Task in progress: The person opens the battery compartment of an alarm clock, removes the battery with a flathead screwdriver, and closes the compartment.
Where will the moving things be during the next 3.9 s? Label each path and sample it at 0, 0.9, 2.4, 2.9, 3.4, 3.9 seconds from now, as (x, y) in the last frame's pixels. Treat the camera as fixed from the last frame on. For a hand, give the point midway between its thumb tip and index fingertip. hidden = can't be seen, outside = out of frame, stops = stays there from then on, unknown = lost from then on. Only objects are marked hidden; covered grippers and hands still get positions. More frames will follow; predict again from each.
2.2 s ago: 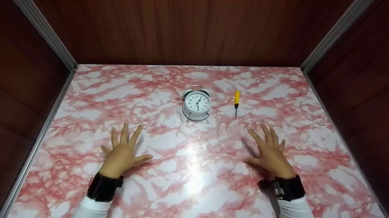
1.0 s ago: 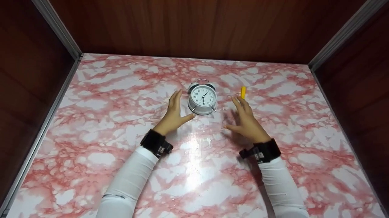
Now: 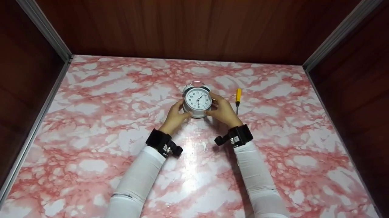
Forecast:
white twin-bell alarm clock: (198, 101) (199, 99) (202, 95) (207, 97) (205, 98) (202, 101)
left hand: (192, 104) (193, 101) (203, 97) (214, 102) (205, 100) (194, 100)
right hand: (210, 101) (212, 101) (210, 92) (216, 92) (217, 91) (216, 95)

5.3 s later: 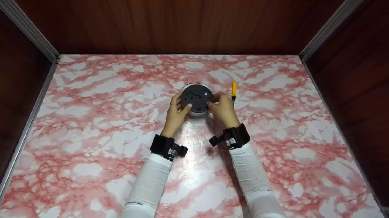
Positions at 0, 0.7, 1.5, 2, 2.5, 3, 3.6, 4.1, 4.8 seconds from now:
white twin-bell alarm clock: (196, 99) (195, 99) (192, 97) (191, 98) (189, 99) (189, 98) (186, 98) (189, 100) (192, 103)
black battery cover: (198, 107) (194, 105) (185, 101) (182, 98) (179, 96) (180, 95) (179, 90) (185, 90) (192, 91)
left hand: (189, 96) (190, 99) (184, 100) (180, 96) (180, 97) (180, 97) (178, 96) (178, 97) (182, 96)
right hand: (213, 99) (210, 93) (208, 93) (207, 98) (206, 96) (205, 94) (202, 100) (206, 98) (206, 95)

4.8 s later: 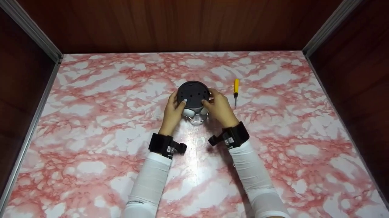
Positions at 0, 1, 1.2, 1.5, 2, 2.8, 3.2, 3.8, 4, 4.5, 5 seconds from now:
right hand: (208, 93) (202, 90) (199, 87) (196, 85) stops

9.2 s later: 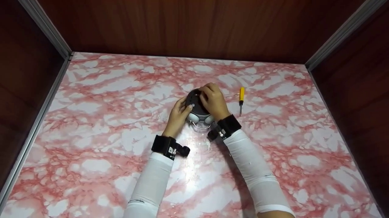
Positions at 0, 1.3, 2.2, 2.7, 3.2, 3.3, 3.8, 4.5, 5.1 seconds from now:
black battery cover: (200, 93) (234, 91) (247, 94) (249, 96) (249, 99) stops
right hand: (204, 89) (241, 87) (254, 91) (256, 93) (257, 97) stops

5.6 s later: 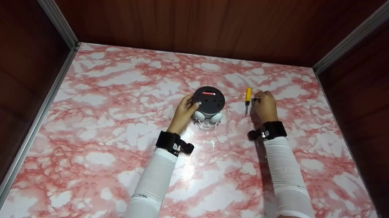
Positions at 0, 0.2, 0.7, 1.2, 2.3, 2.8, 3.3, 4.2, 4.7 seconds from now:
yellow-handled screwdriver: (248, 99) (248, 99) (247, 95) (245, 94) (246, 94) (247, 90) (245, 96) (239, 88) (231, 89)
right hand: (258, 96) (255, 95) (249, 93) (248, 92) (245, 92) (249, 86) (245, 83) (252, 80) (244, 82)

